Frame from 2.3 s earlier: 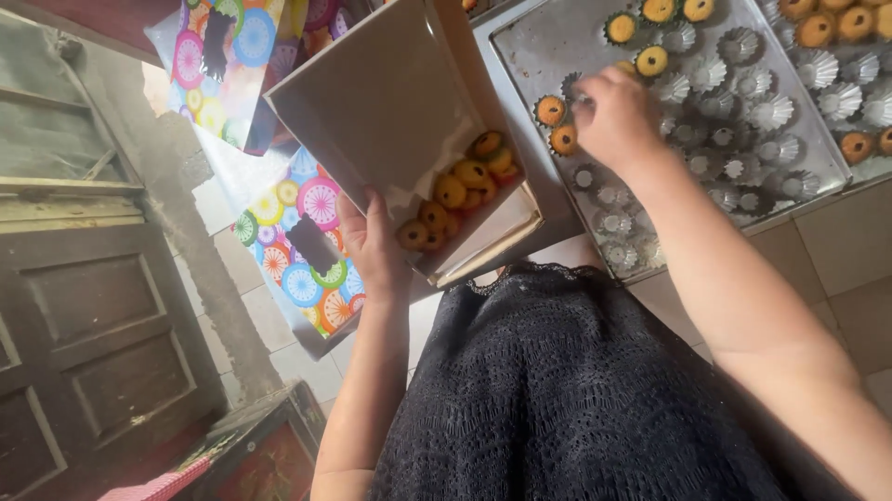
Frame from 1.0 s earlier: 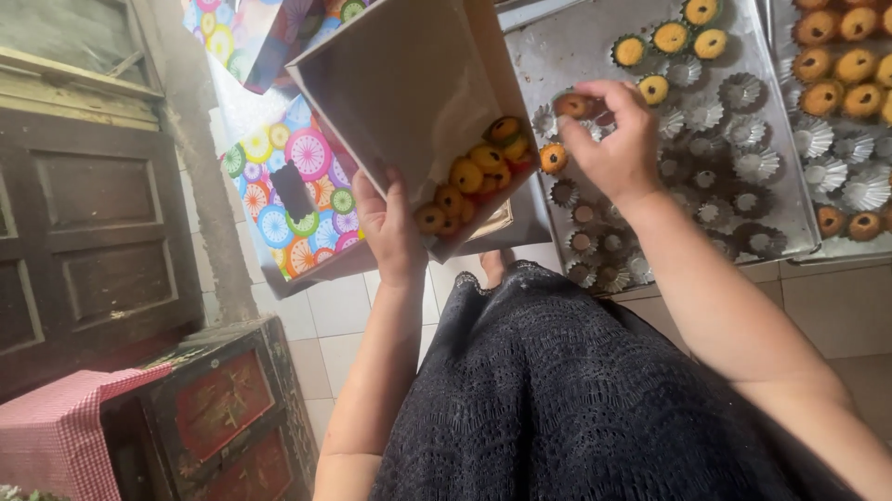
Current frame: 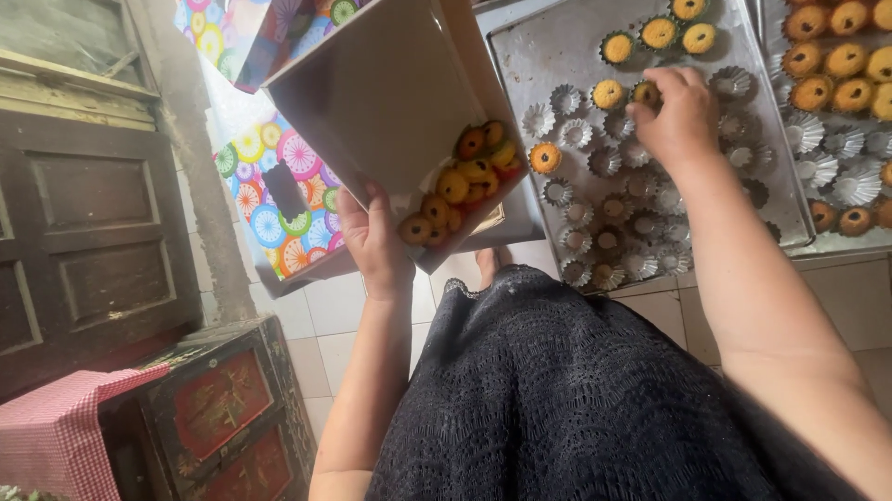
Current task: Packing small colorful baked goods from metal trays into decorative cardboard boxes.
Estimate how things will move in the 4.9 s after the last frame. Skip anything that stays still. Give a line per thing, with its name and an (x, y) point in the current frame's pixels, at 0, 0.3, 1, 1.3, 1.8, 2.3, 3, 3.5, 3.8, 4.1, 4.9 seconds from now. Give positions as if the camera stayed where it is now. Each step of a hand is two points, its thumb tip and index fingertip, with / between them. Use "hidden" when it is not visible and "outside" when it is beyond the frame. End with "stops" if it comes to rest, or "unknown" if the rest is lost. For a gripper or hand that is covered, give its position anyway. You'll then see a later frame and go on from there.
open cardboard box with plastic lining: (397, 122) (409, 123) (406, 124) (404, 127) (415, 128) (418, 127) (427, 132) (439, 120) (430, 121) (420, 122) (430, 119)
small cupcake in orange liner: (471, 142) (483, 139) (483, 143) (477, 144) (491, 141) (493, 142) (499, 142) (515, 133) (504, 134) (497, 131) (507, 119)
small cupcake in green liner: (645, 95) (660, 74) (460, 172) (456, 174) (471, 168) (473, 170) (478, 171) (482, 166) (483, 164) (477, 160) (486, 148)
small cupcake in green liner: (659, 33) (659, 33) (659, 33) (659, 33) (670, 48) (659, 37) (659, 38) (482, 186) (465, 185) (458, 180) (465, 167)
left hand: (372, 187)/(372, 174) (385, 181)/(385, 169) (382, 193)/(377, 173) (380, 196)/(375, 177) (393, 189)/(390, 172) (396, 189)/(395, 175) (403, 190)/(398, 172) (414, 187)/(408, 166) (399, 192)/(402, 181) (395, 190)/(398, 180) (400, 169)/(384, 145)
right hand: (631, 106)/(648, 72) (647, 80)/(670, 54) (621, 65)/(622, 23) (652, 52)/(652, 11) (647, 52)/(663, 31) (650, 57)/(671, 30) (669, 36)/(673, 29) (475, 181)/(481, 174) (612, 59)/(611, 68) (676, 50)/(696, 35) (679, 44)/(694, 26)

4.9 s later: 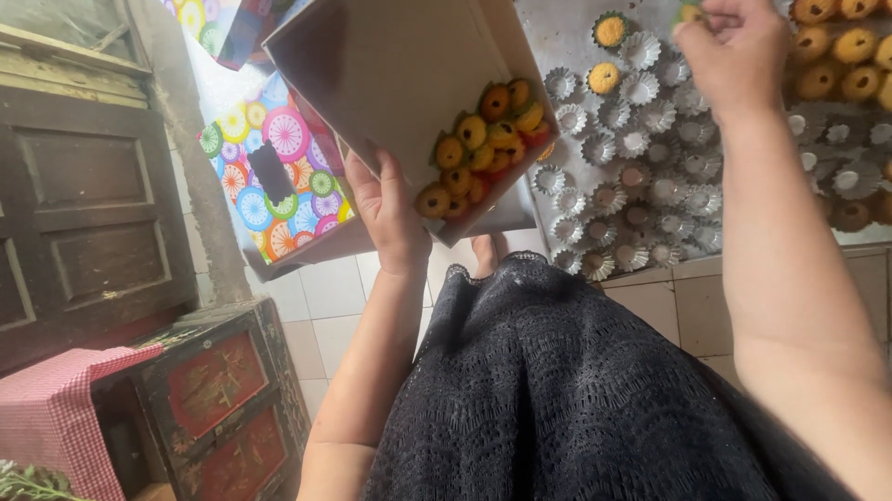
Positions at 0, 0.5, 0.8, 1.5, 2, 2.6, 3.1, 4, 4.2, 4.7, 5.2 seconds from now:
open cardboard box with plastic lining: (413, 100) (426, 74) (395, 66) (479, 106) (514, 228) (602, 115) (674, 67) (667, 70) (675, 67) (671, 66) (693, 54)
small cupcake in green liner: (449, 152) (431, 144) (419, 140) hidden hidden hidden hidden hidden hidden hidden hidden
small cupcake in green liner: (690, 15) (514, 101) (382, 165) (487, 215) (583, 324) (630, 224) (716, 176) (733, 171) (740, 171) (737, 171) (763, 156)
small cupcake in orange liner: hidden hidden hidden outside outside outside (883, 25) (883, 5) outside outside outside
left hand: (380, 153)/(366, 126) (384, 133)/(380, 105) (345, 110)/(341, 82) (425, 155)/(458, 145) (496, 308)/(485, 241) (562, 189)/(571, 156) (643, 136)/(640, 123) (656, 157)/(624, 132) (655, 156)/(639, 135) (650, 156)/(635, 134) (689, 132)/(652, 115)
right hand: (680, 25)/(697, 6) (444, 184)/(432, 169) (561, 126)/(570, 107) (649, 162)/(645, 155) (885, 13)/outside outside (721, 100)/(749, 70) outside outside outside outside

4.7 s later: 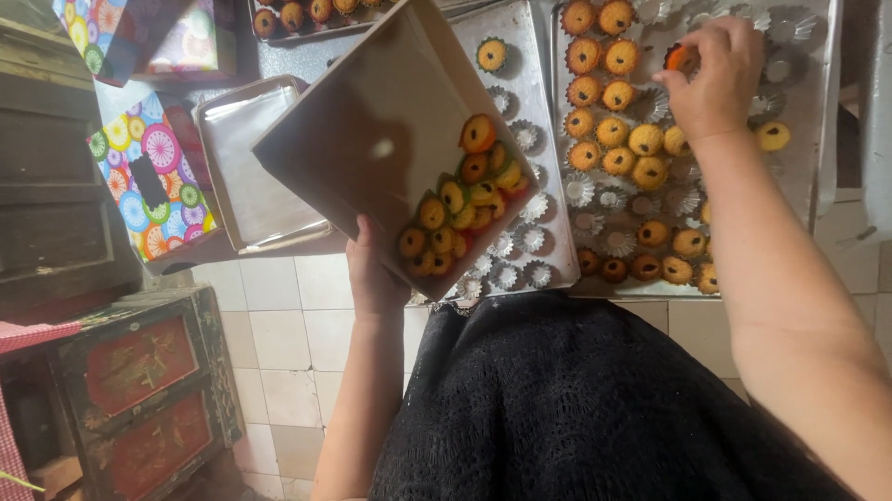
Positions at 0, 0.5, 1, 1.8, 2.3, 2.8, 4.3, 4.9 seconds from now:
small cupcake in green liner: (413, 242) (421, 235) (414, 236) (424, 237) (414, 239) (429, 228) (413, 245) (416, 243)
small cupcake in orange liner: (478, 134) (487, 128) (479, 128) (472, 128) (467, 128) hidden (460, 138) (464, 138)
small cupcake in orange liner: (679, 58) (667, 65) (656, 72) (458, 159) (451, 160) hidden (445, 168) (448, 166)
small cupcake in orange liner: (620, 57) (620, 57) (620, 57) (620, 57) (620, 59) (475, 152) (425, 191) (427, 191)
left hand: (362, 221)/(386, 196) (380, 207)/(397, 182) (372, 211)/(389, 193) (390, 220)/(402, 199) (378, 225)/(391, 206) (395, 213)/(397, 187) (364, 238)/(382, 210) (369, 234)/(387, 211)
right hand: (652, 65)/(689, 46) (673, 44)/(665, 24) (633, 80)/(658, 57) (449, 149)/(460, 133) (609, 67)/(625, 32) (477, 163)/(476, 156) (624, 31)/(634, 34) (639, 27)/(642, 40)

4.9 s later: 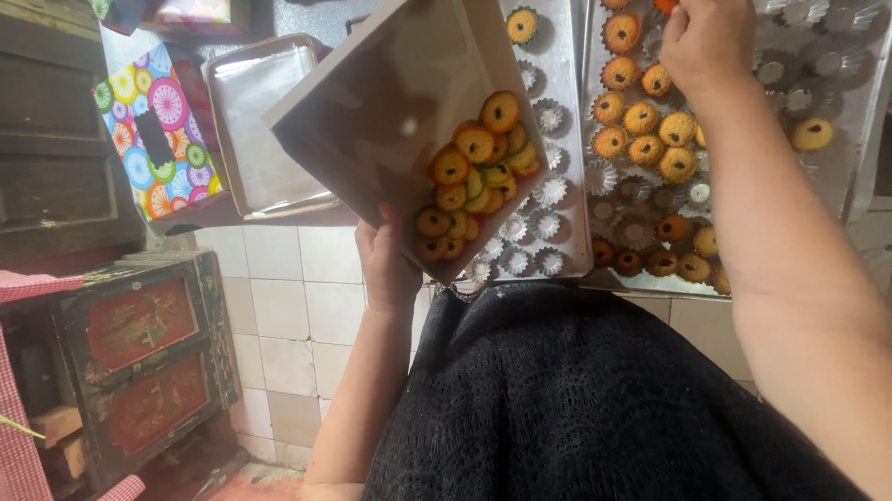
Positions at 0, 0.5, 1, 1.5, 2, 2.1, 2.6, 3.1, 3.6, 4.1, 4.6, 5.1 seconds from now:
open cardboard box with plastic lining: (410, 125) (414, 123) (413, 128) (397, 133) (407, 127) (416, 129) (432, 141) (419, 160) (266, 169) (185, 192) (161, 195) (142, 188)
small cupcake in orange liner: (500, 111) (503, 107) (506, 113) (484, 110) (494, 110) (501, 112) (526, 128) (510, 170) (346, 165) (253, 167) (223, 164) (204, 163)
small cupcake in orange liner: (474, 142) (477, 138) (477, 142) (460, 138) (470, 140) (475, 141) (497, 155) (477, 193) (322, 186) (243, 193) (214, 192) (195, 190)
small cupcake in orange liner: (449, 167) (454, 161) (451, 166) (437, 163) (446, 163) (450, 163) (448, 183) (445, 208) (291, 208) (215, 223) (187, 220) (164, 217)
small cupcake in orange liner: (666, 6) (568, 89) (433, 202) (420, 200) (428, 201) (433, 199) (379, 214) (324, 228) (268, 244) (205, 257) (175, 255) (151, 251)
small cupcake in orange liner: (656, 81) (656, 81) (656, 81) (660, 79) (675, 67) (626, 76) (499, 136) (373, 196) (247, 255) (188, 276) (159, 273) (136, 268)
left hand: (386, 208)/(405, 185) (395, 198)/(407, 175) (390, 201)/(410, 180) (375, 205)/(388, 174) (383, 201)/(393, 168) (388, 203)/(401, 173) (367, 199)/(419, 179) (328, 195)/(399, 201) (199, 201)/(261, 180) (115, 238)/(183, 186) (98, 261)/(156, 184) (68, 230)/(142, 182)
right hand: (687, 6)/(688, 21) outside/(660, 15) (511, 174)/(499, 180) (652, 81)/(670, 60) (676, 78)/(672, 61) (634, 89)/(622, 73) (427, 256)/(434, 239) (392, 256)/(381, 247) (556, 300)/(554, 292) (632, 286)/(631, 284) (608, 290)/(591, 288) (620, 259)/(607, 269)

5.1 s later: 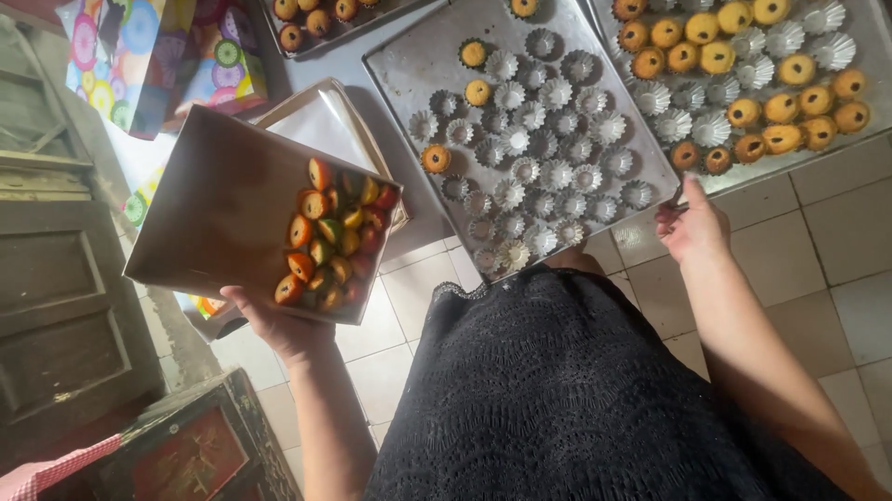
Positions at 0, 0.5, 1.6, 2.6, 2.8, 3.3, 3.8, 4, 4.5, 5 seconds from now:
open cardboard box with plastic lining: (265, 216) (250, 209) (186, 152) (162, 112) (166, 113) (145, 69) (129, 38) (127, 29) (119, 32) (117, 30)
small cupcake in orange liner: (318, 173) (308, 158) (252, 115) (221, 83) hidden hidden hidden hidden hidden hidden
small cupcake in orange liner: (314, 205) (305, 192) (240, 144) (214, 111) hidden hidden hidden hidden hidden hidden
small cupcake in orange liner: (300, 231) (294, 222) (224, 169) (202, 134) hidden hidden hidden hidden hidden hidden
small cupcake in orange liner: (300, 266) (298, 258) (219, 202) (200, 169) hidden hidden hidden hidden hidden hidden
small cupcake in orange liner: (288, 289) (286, 283) (201, 221) (188, 188) (189, 193) (150, 146) (137, 115) (136, 107) (128, 109) (128, 104)
small cupcake in red liner: hidden (342, 3) (342, 3) (249, 49) (236, 50) (205, 54) (188, 24) (185, 16) (182, 14) (179, 6)
small cupcake in red liner: hidden hidden outside outside outside outside outside outside (171, 38) (167, 32)
left hand: (213, 270)/(256, 217) (202, 266)/(242, 212) (137, 221)/(165, 178) (130, 177)/(179, 156) (131, 178)/(179, 161) (98, 119)/(155, 110) (81, 86)/(146, 84) (77, 76)/(147, 77) (70, 83)/(143, 83) (62, 70)/(140, 74)
right hand: (689, 175)/(677, 194) (608, 226)/(603, 234) (439, 6)/outside (247, 63)/(236, 48) (240, 89)/(236, 84) outside outside outside outside outside

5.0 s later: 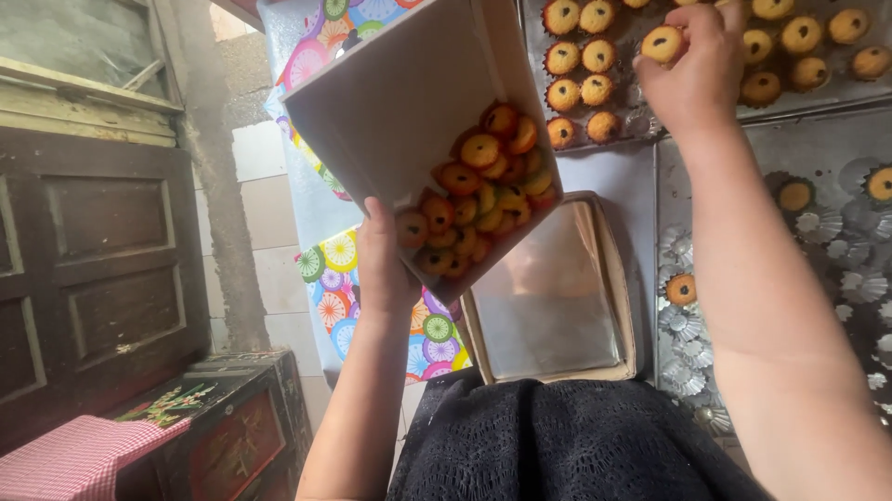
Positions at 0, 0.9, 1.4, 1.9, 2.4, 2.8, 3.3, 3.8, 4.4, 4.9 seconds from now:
open cardboard box with plastic lining: (425, 139) (405, 129) (415, 129) (415, 128) (403, 131) (411, 134) (430, 146) (437, 178) (511, 245) (616, 352)
small cupcake in orange liner: (411, 228) (397, 226) (406, 219) (400, 221) (394, 224) (399, 223) hidden hidden hidden hidden
small cupcake in red liner: (500, 120) (481, 112) (492, 104) (484, 105) (475, 106) (484, 108) (505, 129) (529, 152) (592, 243) (685, 322)
small cupcake in red liner: (479, 150) (462, 141) (471, 134) (464, 135) (458, 136) (466, 137) (481, 157) (498, 179) (552, 265) (651, 348)
small cupcake in red liner: (662, 45) (431, 167) (440, 158) (433, 157) (427, 156) (433, 158) (457, 167) (458, 196) (513, 279) (623, 375)
small cupcake in red liner: (598, 56) (598, 53) (628, 31) (518, 109) (403, 190) (408, 191) (431, 195) (428, 223) (475, 297) (588, 403)
small cupcake in red liner: (596, 89) (596, 89) (596, 89) (596, 89) (600, 90) (605, 83) (498, 153) (391, 225) (446, 299) (568, 419)
left hand: (370, 196)/(415, 177) (355, 208)/(399, 180) (363, 193)/(405, 168) (367, 198)/(408, 168) (348, 198)/(391, 166) (351, 199)/(399, 163) (364, 210)/(420, 164) (339, 239)/(424, 186) (410, 283)/(459, 280) (563, 456)/(573, 332)
right hand: (641, 55)/(668, 21) (587, 63)/(604, 32) (618, 41)/(632, 10) (444, 175)/(434, 164) (597, 104)/(604, 68) (601, 94)/(612, 66) (504, 164)/(494, 139) (556, 180)/(535, 163) (679, 311)/(656, 312) outside

